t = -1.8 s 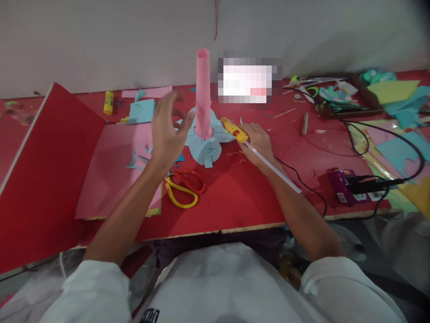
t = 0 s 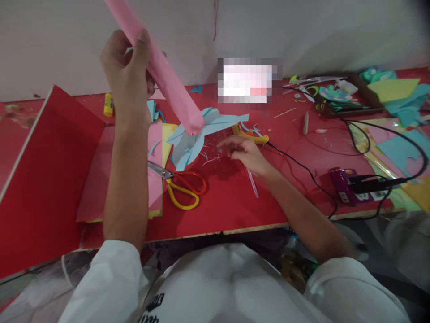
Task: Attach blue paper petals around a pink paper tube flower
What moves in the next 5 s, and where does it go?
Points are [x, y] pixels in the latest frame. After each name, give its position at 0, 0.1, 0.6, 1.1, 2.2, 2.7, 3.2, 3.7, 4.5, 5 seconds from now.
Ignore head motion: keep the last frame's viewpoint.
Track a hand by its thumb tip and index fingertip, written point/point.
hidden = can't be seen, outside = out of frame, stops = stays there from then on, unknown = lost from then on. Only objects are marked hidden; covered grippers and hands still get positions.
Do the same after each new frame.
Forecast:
pink paper tube flower with blue petals: [181, 104] [186, 105] [183, 106] [177, 109] [184, 109] [186, 108] [205, 115] [210, 120] [212, 123] [213, 125]
left hand: [148, 23]/[140, 50] [154, 26]/[148, 53] [145, 49]/[146, 70] [136, 73]/[147, 79] [138, 54]/[147, 68] [143, 59]/[153, 71] [160, 61]/[174, 76] [172, 70]/[184, 84] [177, 77]/[189, 88] [180, 76]/[185, 87]
right hand: [232, 158]/[219, 150] [233, 157]/[220, 150] [233, 159]/[219, 152] [229, 154]/[220, 150] [226, 141]/[226, 143] [227, 143]/[225, 143] [233, 162]/[219, 135] [236, 156]/[225, 139] [235, 168]/[229, 150] [235, 167]/[230, 148]

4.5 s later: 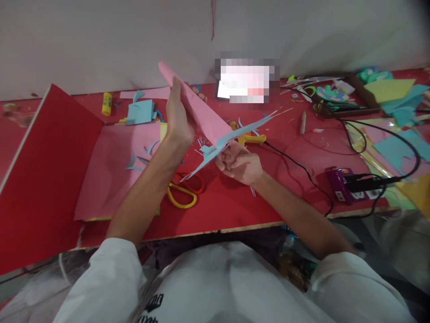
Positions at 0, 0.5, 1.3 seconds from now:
right hand: [232, 166]/[226, 148] [232, 166]/[227, 147] [236, 168]/[223, 139]

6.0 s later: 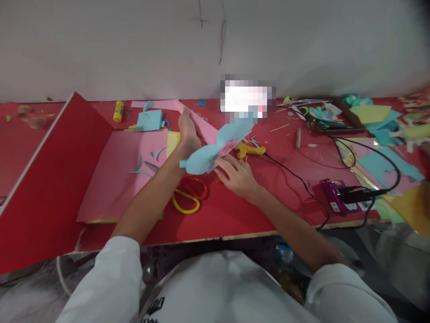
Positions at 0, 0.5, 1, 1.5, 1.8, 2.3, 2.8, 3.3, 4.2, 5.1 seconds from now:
pink paper tube flower with blue petals: [212, 139] [205, 135] [200, 132] [209, 139] [205, 137] [183, 113] [197, 120] [194, 117] [205, 121] [208, 122]
small wooden-handled craft tool: [298, 137] [298, 137] [298, 137] [298, 137] [298, 137] [298, 137] [298, 137] [298, 137] [298, 137] [297, 128]
right hand: [216, 168]/[211, 162] [223, 166]/[220, 168] [225, 161]/[221, 151] [226, 159]/[221, 158] [230, 162]/[225, 165] [232, 151]/[235, 161] [230, 154]/[224, 154] [237, 144]/[238, 149] [236, 144]/[235, 147] [296, 136]/[292, 129]

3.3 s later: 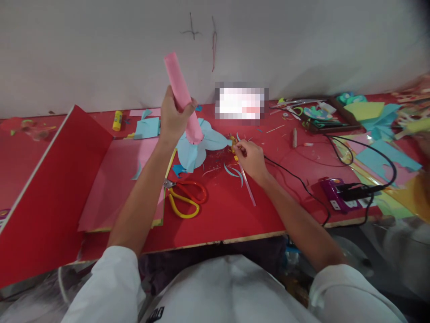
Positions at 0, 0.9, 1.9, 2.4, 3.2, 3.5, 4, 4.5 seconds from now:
pink paper tube flower with blue petals: [191, 123] [202, 127] [204, 127] [202, 127] [201, 133] [199, 130] stops
yellow hot glue gun: [239, 150] [251, 147] [241, 149] [241, 149] [270, 148] [274, 148] stops
small wooden-handled craft tool: [294, 137] [294, 137] [294, 129] [251, 135] [272, 132] [230, 134] [231, 141] [236, 139]
left hand: [197, 102]/[186, 96] [213, 120]/[203, 100] [214, 127]/[208, 111] [212, 124]/[205, 113] [208, 141]/[203, 125] [199, 136]/[191, 124] [202, 141]/[187, 121] [207, 133]/[199, 113]
right hand: [235, 147]/[236, 152] [234, 147]/[232, 150] [293, 136]/[289, 129] [250, 152]/[242, 141] [268, 136]/[262, 137] [222, 132]/[221, 138] [222, 139]/[225, 145] [225, 138]/[227, 143]

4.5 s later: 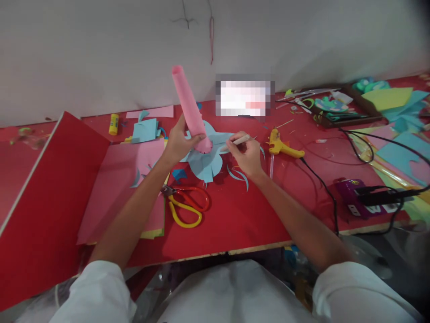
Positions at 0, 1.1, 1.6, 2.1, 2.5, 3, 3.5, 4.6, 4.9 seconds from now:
small wooden-handled craft tool: [239, 141] [217, 157] [217, 156] [217, 156] [218, 157] [217, 156] [218, 156] [219, 160] [217, 160]
left hand: [206, 135]/[197, 113] [195, 171]/[202, 167] stops
right hand: [227, 141]/[229, 146] [209, 157]/[208, 158] [210, 158]/[213, 158] [211, 158]/[213, 159] [211, 159]/[212, 160] [211, 158]/[212, 159] [212, 158]/[212, 160] [210, 157]/[210, 160] [208, 159]/[211, 161]

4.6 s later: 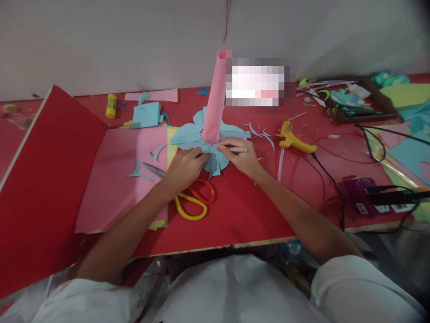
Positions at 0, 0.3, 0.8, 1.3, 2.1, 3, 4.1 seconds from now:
small wooden-handled craft tool: [234, 149] [231, 149] [233, 149] [235, 147] [234, 150] [242, 143] [239, 141]
right hand: [219, 146]/[218, 149] [216, 148]/[219, 151] [216, 147]/[222, 154] [218, 146]/[221, 149] [218, 149]/[216, 151] [227, 139]/[224, 146] [219, 146]/[221, 147]

